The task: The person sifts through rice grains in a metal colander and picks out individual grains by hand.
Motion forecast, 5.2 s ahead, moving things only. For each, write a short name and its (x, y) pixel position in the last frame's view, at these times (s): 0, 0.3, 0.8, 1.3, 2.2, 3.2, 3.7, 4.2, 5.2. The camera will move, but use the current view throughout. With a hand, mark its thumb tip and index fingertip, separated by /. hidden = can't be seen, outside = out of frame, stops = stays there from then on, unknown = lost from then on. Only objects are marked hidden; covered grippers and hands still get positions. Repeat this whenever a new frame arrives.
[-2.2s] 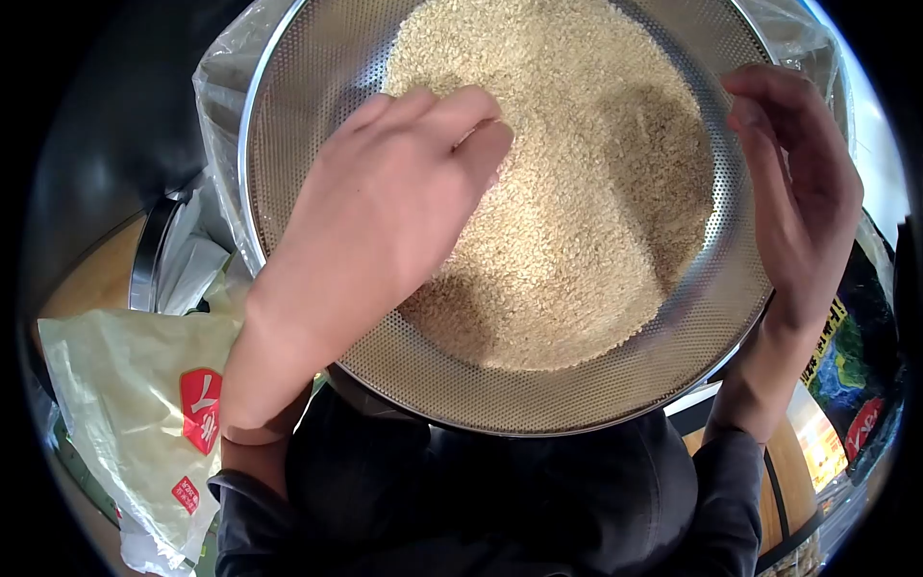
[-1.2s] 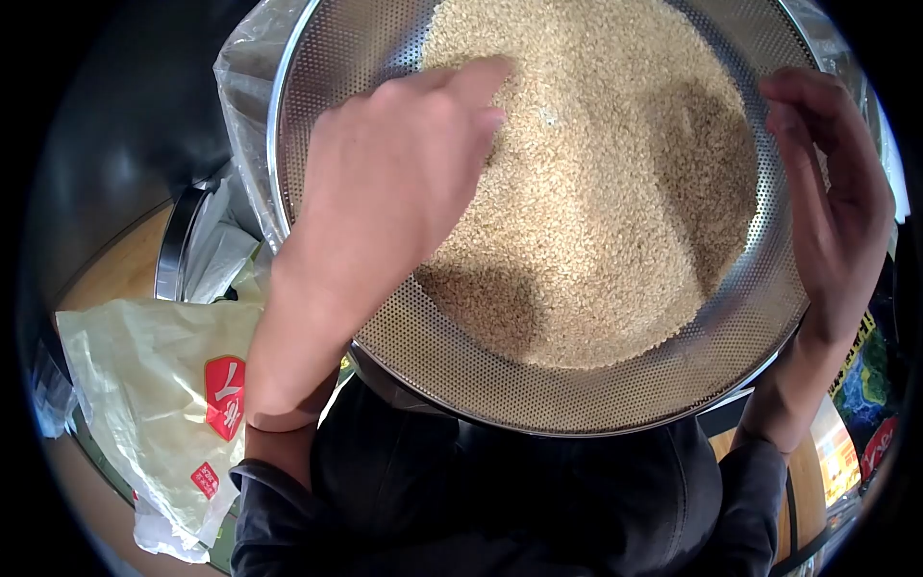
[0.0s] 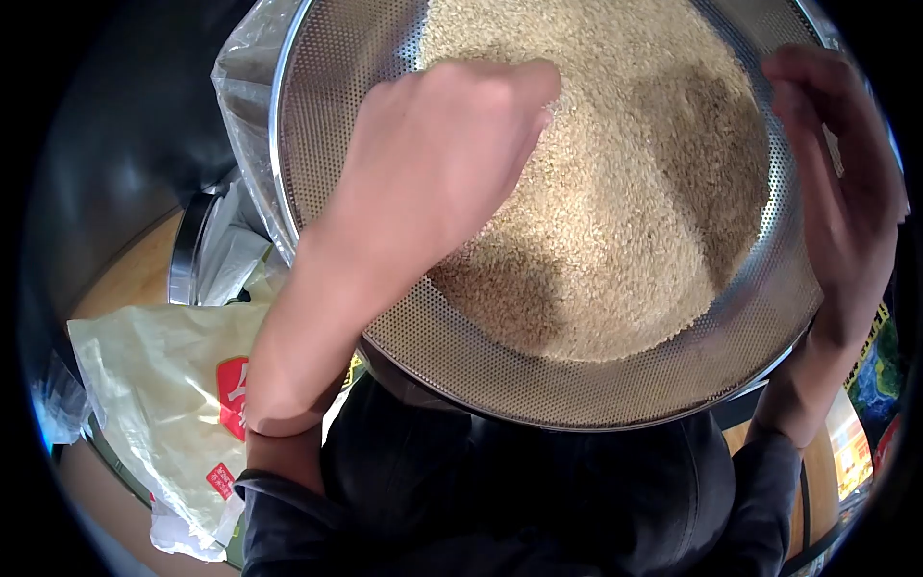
left hand: (532, 117)/(532, 95) (544, 105)/(546, 94) (541, 112)/(545, 100) (533, 113)/(541, 80) (526, 84)/(525, 70) (549, 107)/(551, 101) (539, 110)/(545, 108) (541, 102)/(547, 87) (549, 105)/(544, 97)
right hand: (793, 102)/(776, 64) (787, 110)/(768, 68) (782, 128)/(765, 84) (777, 136)/(763, 92) (757, 156)/(745, 117) (757, 177)/(748, 139) (755, 182)/(747, 144) stops

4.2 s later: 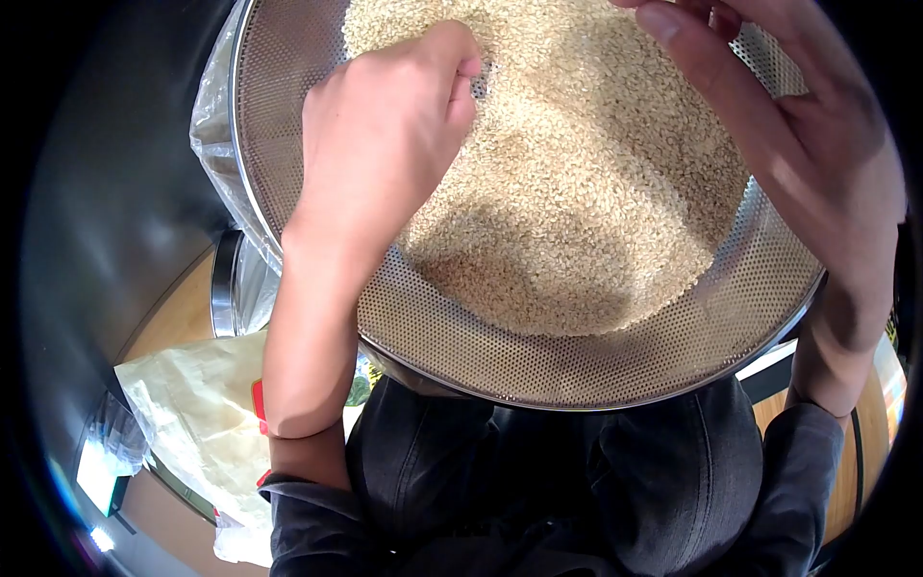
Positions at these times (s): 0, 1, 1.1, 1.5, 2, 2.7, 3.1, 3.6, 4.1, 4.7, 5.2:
pile of rice grains: (548, 147) (547, 146) (549, 145) (544, 142) (536, 10) (599, 108) (570, 98) (576, 105) (564, 105) (531, 97) (530, 103)
left hand: (462, 80)/(461, 65) (473, 81)/(467, 74) (466, 83)/(458, 80) (464, 101)/(449, 83) (591, 149)/(604, 101) (627, 108)/(621, 40) (632, 142)/(653, 83) (573, 167)/(574, 104) (569, 308)/(571, 244) (619, 314)/(641, 241) (612, 264)/(675, 216)
right hand: (711, 98)/(684, 54) (702, 99)/(676, 54) (702, 101)/(675, 56) (692, 89)/(664, 42) (654, 167)/(634, 89) unknown

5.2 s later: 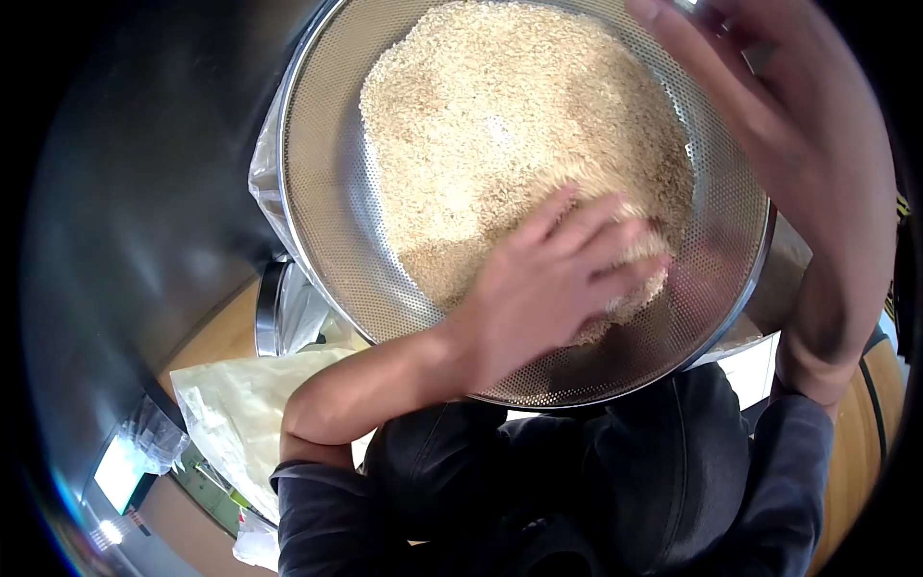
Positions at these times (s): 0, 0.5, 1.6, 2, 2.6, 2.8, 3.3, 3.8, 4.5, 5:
left hand: (603, 296)/(655, 252) (613, 324)/(665, 246) (454, 124)/(446, 58) (587, 165)/(580, 89) (562, 284)/(583, 252) (462, 96)/(464, 83) (458, 70)/(458, 59) (453, 80)/(450, 59) (457, 74)/(454, 60) (482, 83)/(481, 62)

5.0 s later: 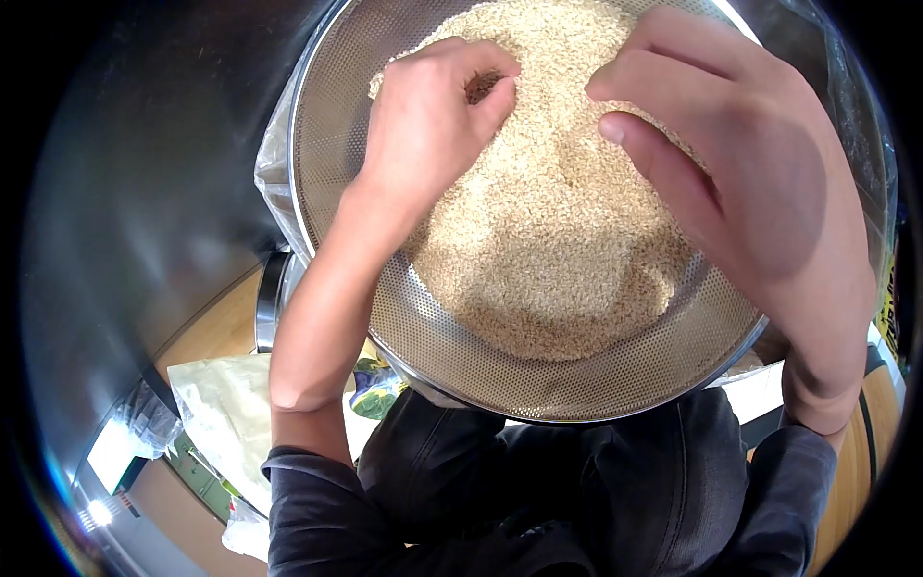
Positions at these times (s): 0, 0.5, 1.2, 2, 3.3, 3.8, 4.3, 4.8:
left hand: (504, 87)/(504, 65) (551, 151)/(558, 124) (517, 191)/(525, 178) (496, 103)/(509, 71) (501, 81)/(501, 75) (504, 81)/(502, 68) (560, 116)/(570, 91) (605, 183)/(599, 166)
right hand: (636, 121)/(637, 111) (615, 140)/(595, 99) (633, 123)/(615, 85) (648, 100)/(635, 78) (638, 110)/(631, 88) (635, 112)/(628, 89) (630, 135)/(624, 110) (628, 178)/(626, 144)

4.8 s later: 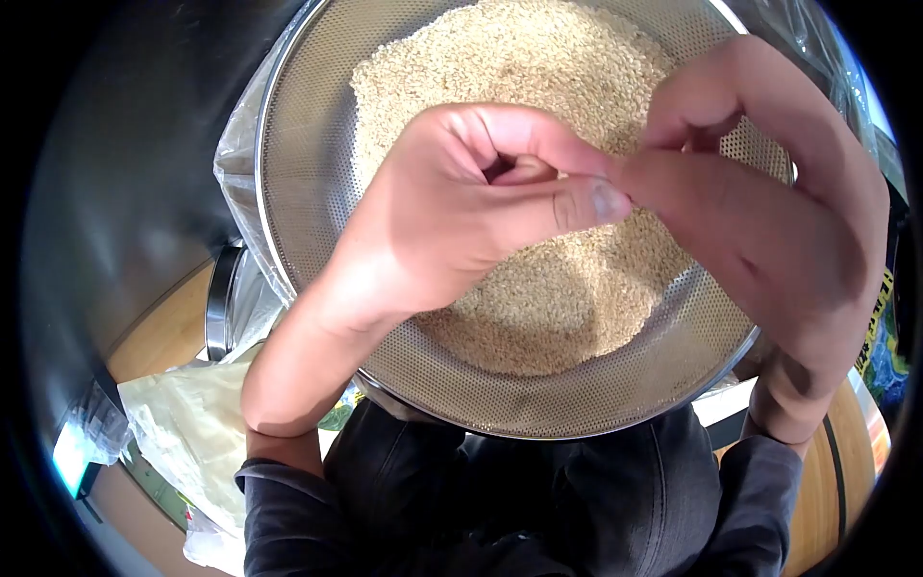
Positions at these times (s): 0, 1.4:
left hand: (609, 204)/(603, 186) (537, 92)/(535, 72)
right hand: (644, 204)/(647, 170) (659, 153)/(659, 131)

